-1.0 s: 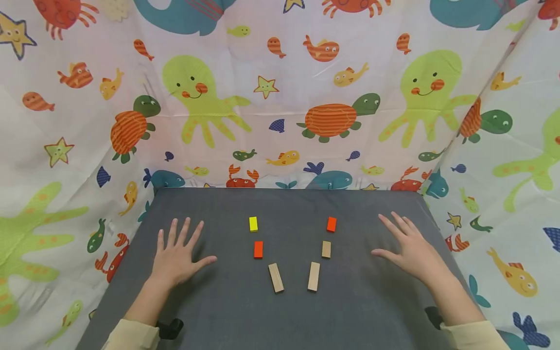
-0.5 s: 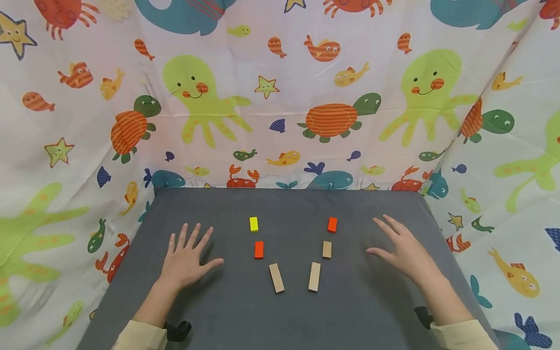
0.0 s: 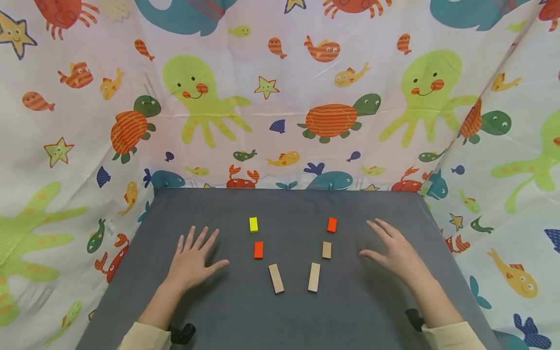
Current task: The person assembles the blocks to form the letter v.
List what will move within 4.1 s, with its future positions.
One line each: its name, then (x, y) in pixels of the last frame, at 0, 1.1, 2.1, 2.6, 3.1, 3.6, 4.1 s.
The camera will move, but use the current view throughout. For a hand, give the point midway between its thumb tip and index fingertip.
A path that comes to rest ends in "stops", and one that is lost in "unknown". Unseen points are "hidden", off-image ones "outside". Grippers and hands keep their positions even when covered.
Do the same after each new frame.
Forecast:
left hand: (226, 245) (242, 245) (267, 258) (278, 270) (281, 276) (282, 278) (286, 274)
right hand: (366, 238) (343, 245) (324, 254) (319, 262) (312, 272) (314, 275) (315, 277)

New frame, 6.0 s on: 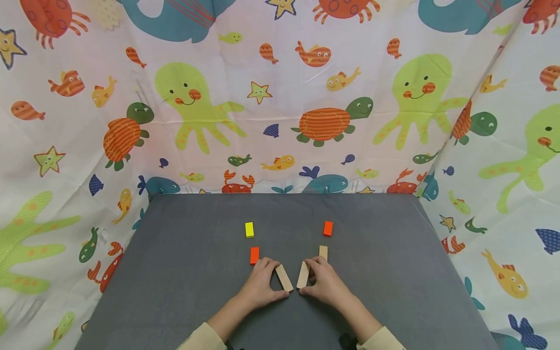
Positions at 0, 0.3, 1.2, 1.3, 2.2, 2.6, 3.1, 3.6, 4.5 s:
right hand: (304, 275) (303, 275) (302, 275) (302, 274) (316, 252) (321, 247) (324, 251) (325, 254) (320, 250)

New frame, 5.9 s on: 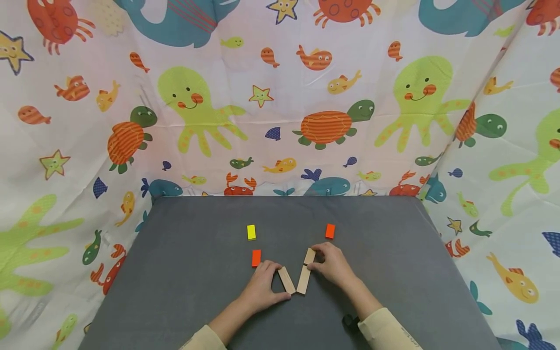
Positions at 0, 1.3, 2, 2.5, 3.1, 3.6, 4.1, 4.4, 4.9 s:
right hand: (311, 256) (310, 257) (312, 255) (314, 253) (312, 256) (314, 252) (316, 240) (318, 235) (326, 230)

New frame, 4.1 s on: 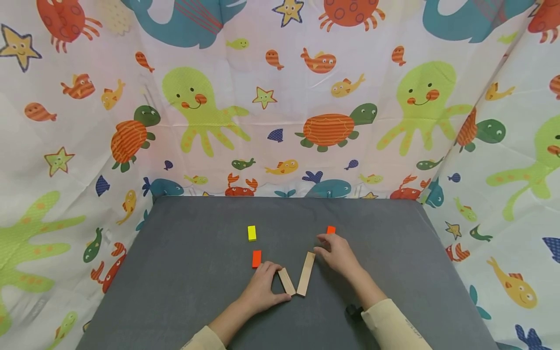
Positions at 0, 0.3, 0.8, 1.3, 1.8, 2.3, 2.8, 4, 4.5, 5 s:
red block: (331, 230) (331, 230) (331, 230) (330, 234) (330, 235) (331, 235) (327, 234) (317, 242) stops
right hand: (317, 242) (319, 237) (327, 232) (332, 232) (332, 233) (332, 234) (328, 233) (318, 240) stops

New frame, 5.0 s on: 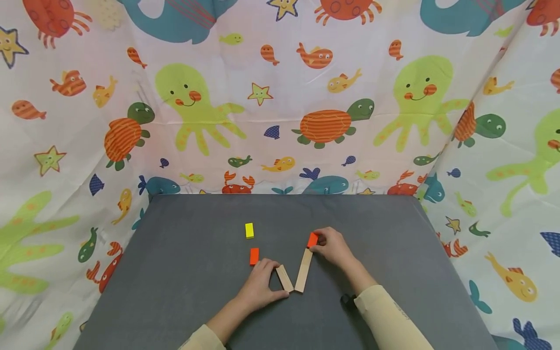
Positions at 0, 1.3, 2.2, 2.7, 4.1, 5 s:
left hand: (287, 278) (287, 278) (287, 279) (287, 278) (265, 251) (256, 253)

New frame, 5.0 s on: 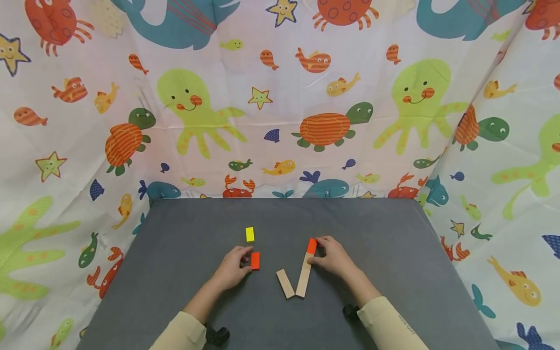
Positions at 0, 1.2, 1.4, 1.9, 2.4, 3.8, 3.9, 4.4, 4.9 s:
red block: (255, 261) (257, 259) (258, 258) (262, 255) (267, 257) (275, 261) stops
left hand: (256, 257) (260, 258) (261, 257) (266, 255) (270, 256) (278, 261) stops

